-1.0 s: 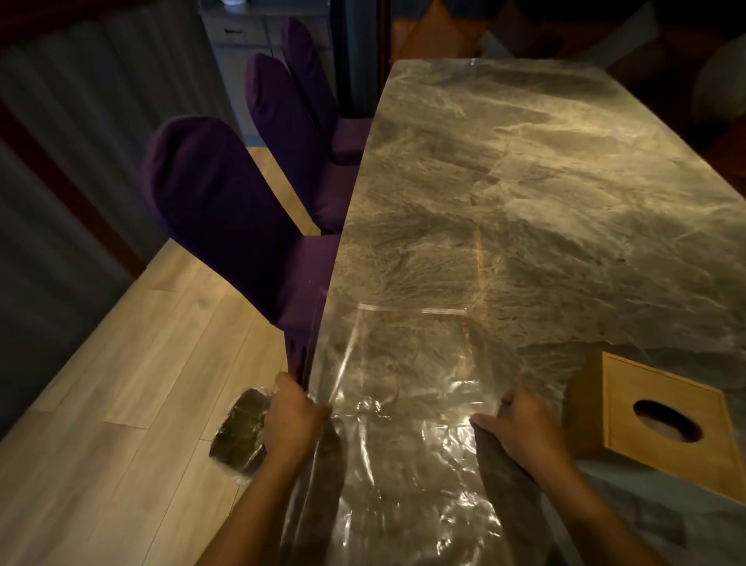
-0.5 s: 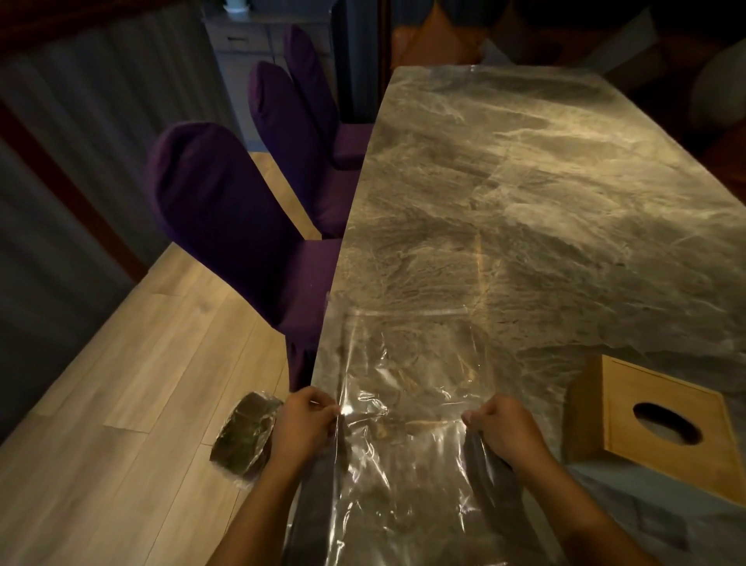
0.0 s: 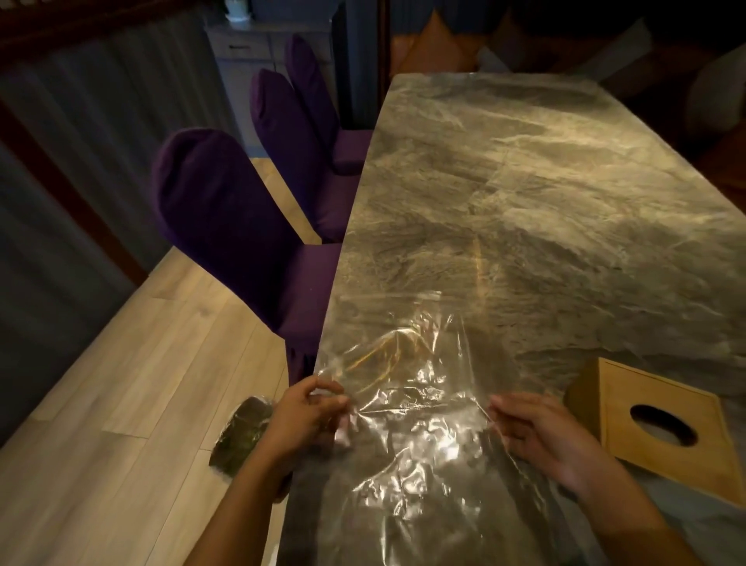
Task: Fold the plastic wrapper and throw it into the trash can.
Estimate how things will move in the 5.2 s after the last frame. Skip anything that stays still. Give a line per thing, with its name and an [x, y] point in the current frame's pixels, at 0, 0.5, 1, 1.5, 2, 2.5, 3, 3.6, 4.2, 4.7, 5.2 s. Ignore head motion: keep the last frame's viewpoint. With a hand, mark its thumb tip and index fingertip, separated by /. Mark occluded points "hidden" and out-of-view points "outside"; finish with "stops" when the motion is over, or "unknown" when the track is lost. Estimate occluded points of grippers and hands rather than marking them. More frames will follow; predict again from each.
clear plastic wrapper: [414, 426] [418, 421] [428, 420] [436, 449] [424, 398] [464, 355] [461, 362] [455, 372] [463, 440] [457, 453] [394, 394]
left hand: [346, 398]/[346, 398] [327, 376]/[341, 378] [327, 377]/[346, 384] [324, 345]/[341, 347] [376, 348]/[390, 350] [345, 305]/[382, 314] [401, 365]/[403, 359] [394, 367]/[401, 360] [375, 384]/[386, 399] [438, 436]/[436, 406] [377, 387]/[381, 381]
right hand: [487, 406]/[485, 404] [498, 408]/[492, 408] [521, 399]/[507, 392] [529, 391]/[529, 394] [475, 407]/[453, 339] [514, 356]/[514, 342] [511, 357]/[508, 348] [515, 367]/[511, 371] [535, 390]/[536, 400] [479, 398]/[443, 341] [433, 397]/[439, 314]

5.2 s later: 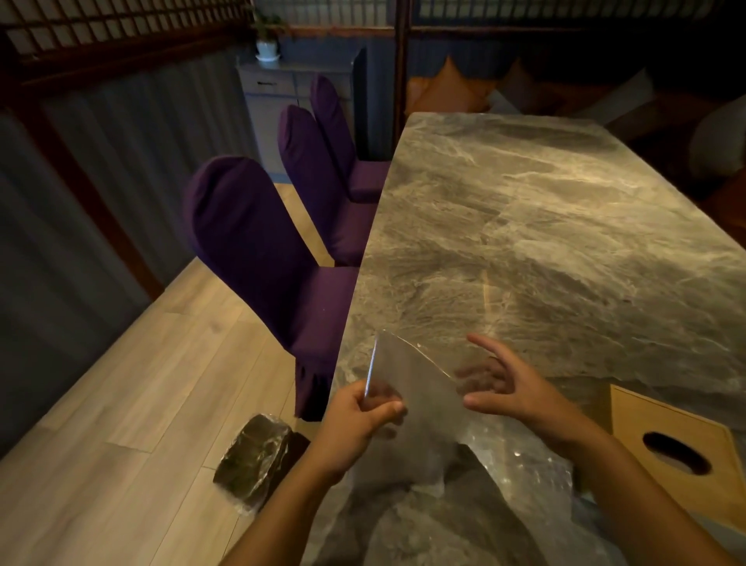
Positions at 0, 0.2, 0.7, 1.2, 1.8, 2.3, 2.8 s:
clear plastic wrapper: [414, 408] [396, 404] [274, 392] [213, 400] [234, 436] [255, 447] [267, 452]
left hand: [398, 401]/[402, 395] [375, 396]/[378, 390] [259, 384]/[262, 378] [182, 404]/[170, 395] [212, 426]/[218, 422] [246, 459]/[251, 446] [255, 464]/[256, 462]
right hand: [455, 410]/[459, 334] [414, 405]/[443, 335] [308, 390]/[309, 386] [242, 388]/[261, 368] [247, 435]/[248, 435] [263, 455]/[266, 458] [265, 459]/[268, 462]

